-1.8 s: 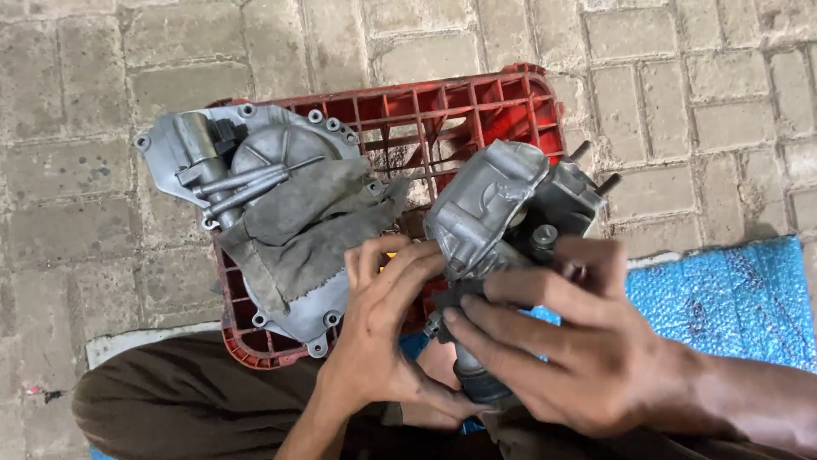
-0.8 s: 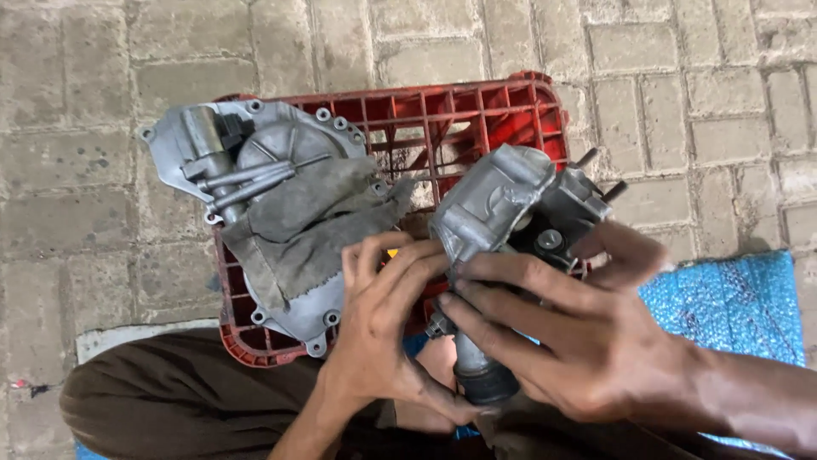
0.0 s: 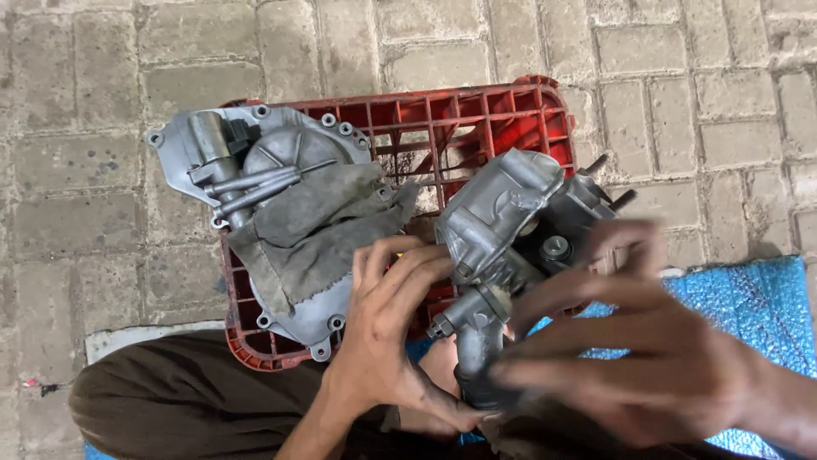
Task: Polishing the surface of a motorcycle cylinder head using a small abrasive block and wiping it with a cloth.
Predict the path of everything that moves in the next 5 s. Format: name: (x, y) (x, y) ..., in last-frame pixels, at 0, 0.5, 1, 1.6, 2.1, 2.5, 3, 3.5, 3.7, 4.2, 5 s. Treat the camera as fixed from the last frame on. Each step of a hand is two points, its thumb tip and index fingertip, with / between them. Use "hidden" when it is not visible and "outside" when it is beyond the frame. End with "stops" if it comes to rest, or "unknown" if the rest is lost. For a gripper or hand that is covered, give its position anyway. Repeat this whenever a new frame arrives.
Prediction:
small dark abrasive piece: (498, 371) (593, 175) (513, 210) (504, 206) (519, 212) (511, 201) (510, 204) (468, 237) (435, 214) (465, 202) (456, 207)
left hand: (486, 411)/(460, 266) (476, 399)/(459, 262) (477, 406)/(458, 268) (485, 409)/(462, 268) (490, 411)/(466, 272) (488, 410)/(464, 270) (492, 406)/(465, 266) (491, 406)/(462, 272) (489, 403)/(461, 270) (491, 410)/(460, 272) (494, 412)/(462, 274)
right hand: (545, 367)/(513, 362) (646, 158)/(608, 166) (545, 254)/(519, 201) (554, 209)/(509, 216) (561, 218)/(538, 227) (546, 221)/(514, 207) (549, 205)/(513, 214) (537, 313)/(488, 293) (501, 314)/(464, 254) (473, 320)/(482, 265) (485, 309)/(473, 247)

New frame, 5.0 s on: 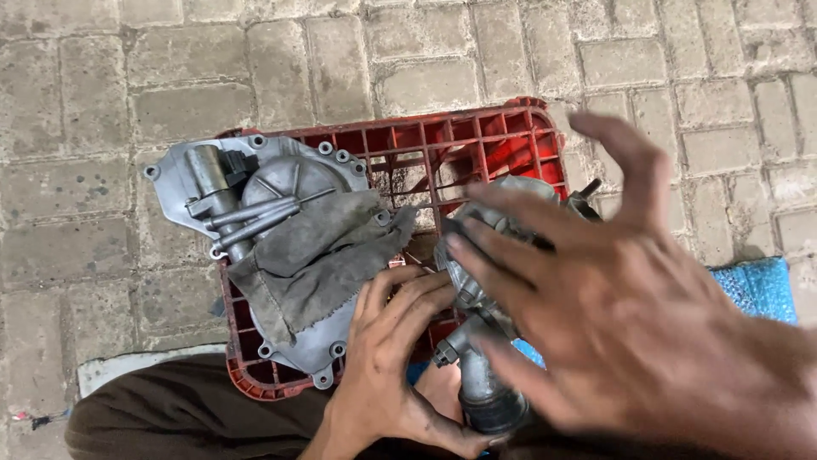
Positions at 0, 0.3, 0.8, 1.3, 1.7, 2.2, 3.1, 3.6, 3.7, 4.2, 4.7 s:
small dark abrasive piece: (454, 233) (468, 248) (470, 222) (464, 238) (486, 228) (473, 212) (470, 215) (473, 202) (477, 210) (478, 199) (477, 201)
left hand: (497, 436)/(461, 295) (496, 434)/(461, 292) (497, 435)/(464, 292) (494, 425)/(461, 296) (495, 428)/(463, 287) (497, 432)/(469, 293) (498, 426)/(468, 295) (501, 425)/(469, 293) (506, 436)/(468, 293) (500, 435)/(472, 290) (502, 412)/(475, 295)
right hand: (486, 335)/(472, 272) (492, 354)/(478, 280) (486, 343)/(491, 249) (494, 350)/(487, 284) (470, 329)/(490, 253) (457, 314)/(495, 246) (466, 344)/(454, 202) (453, 332)/(460, 211) (459, 373)/(468, 241) (470, 317)/(514, 236) (477, 294)/(529, 257)

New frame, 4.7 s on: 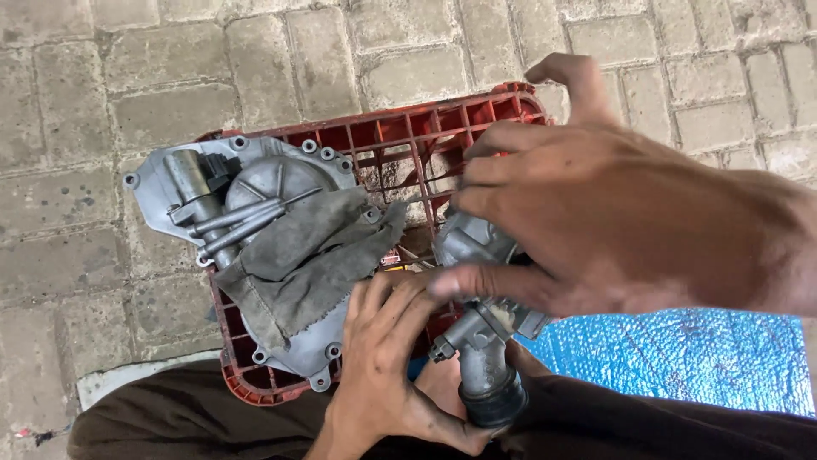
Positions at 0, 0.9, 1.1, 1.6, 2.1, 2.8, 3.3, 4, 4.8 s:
small dark abrasive piece: (460, 194) (519, 169) (519, 175) (558, 203) (555, 209) (563, 222) (559, 220) (578, 151) (564, 190)
left hand: (494, 406)/(463, 290) (473, 415)/(453, 272) (481, 418)/(444, 267) (420, 361)/(380, 246) (452, 371)/(370, 238) (437, 335)/(386, 245) (424, 340)/(377, 249) (454, 354)/(385, 259) (485, 383)/(379, 245)
right hand: (462, 290)/(515, 248) (598, 186)/(534, 179) (597, 175)/(535, 176) (609, 225)/(569, 215) (607, 218)/(585, 221) (596, 219)/(602, 224) (587, 232)/(592, 225) (598, 168)/(612, 165) (594, 212)/(596, 190)

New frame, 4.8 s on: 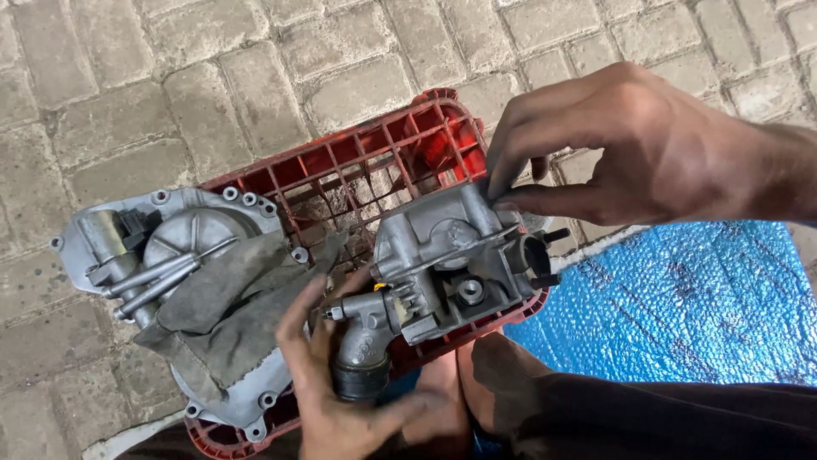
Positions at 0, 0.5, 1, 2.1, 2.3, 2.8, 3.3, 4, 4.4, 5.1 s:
small dark abrasive piece: (493, 197) (502, 204) (489, 200) (500, 211) (501, 220) (499, 214) (499, 215) (496, 193) (495, 196) (516, 210)
left hand: (439, 406)/(319, 282) (423, 364)/(320, 280) (418, 363)/(317, 292) (415, 368)/(317, 292) (411, 373)/(320, 298) (404, 368)/(315, 300) (402, 366)/(313, 301) (401, 363)/(317, 301) stops
right hand: (530, 213)/(520, 193) (546, 211)/(528, 214) (547, 213)/(512, 212) (521, 226)/(515, 213) (520, 229)/(523, 228) (508, 225)/(522, 230) (518, 231)/(516, 228) (498, 211)/(502, 228) (488, 190)/(499, 217) (530, 217)/(530, 213)

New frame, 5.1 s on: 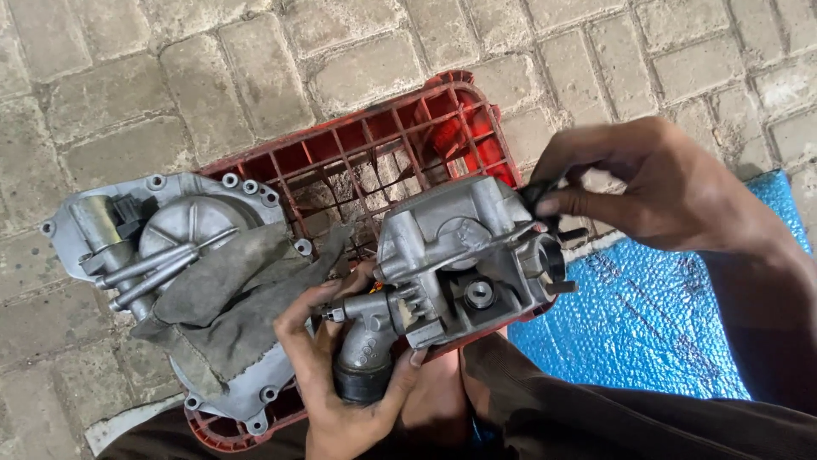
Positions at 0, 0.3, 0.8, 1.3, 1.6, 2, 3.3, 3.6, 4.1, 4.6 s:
small dark abrasive piece: (536, 199) (537, 210) (509, 245) (515, 269) (513, 270) (498, 255) (509, 260) (533, 283) (614, 189) (438, 283)
right hand: (551, 207)/(550, 203) (558, 231)/(555, 196) (546, 241)/(542, 241) (567, 304)/(540, 289) (547, 302)/(537, 292) (542, 280)/(509, 256) (537, 254)/(525, 259) (581, 304)/(561, 292) (642, 181)/(639, 127) (491, 316)/(452, 293)

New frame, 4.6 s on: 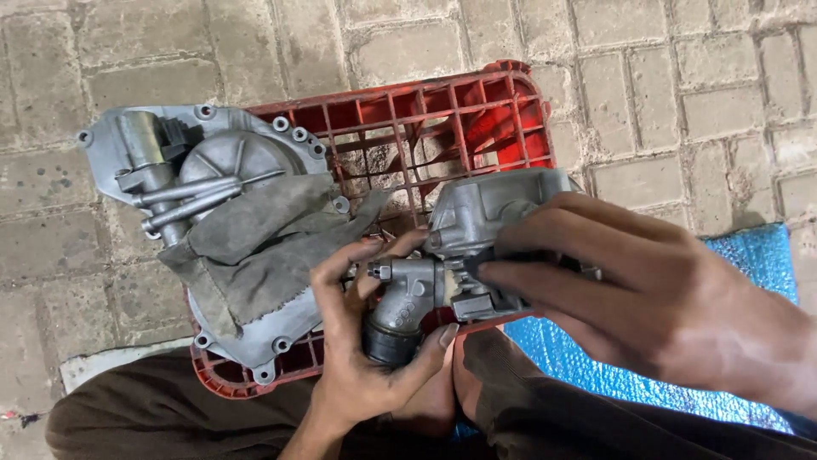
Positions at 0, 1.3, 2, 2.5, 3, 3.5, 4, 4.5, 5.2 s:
small dark abrasive piece: (485, 264) (500, 273) (504, 286) (495, 287) (489, 279) (497, 281) (491, 283) (500, 272) (486, 284)
right hand: (535, 305)/(501, 276) (541, 308)/(514, 300) (513, 369)/(502, 331) (516, 369)/(519, 347) (508, 343)/(509, 334) (541, 325)/(535, 339) (542, 327)/(540, 344) (525, 280)/(527, 311) (511, 322)/(517, 332)

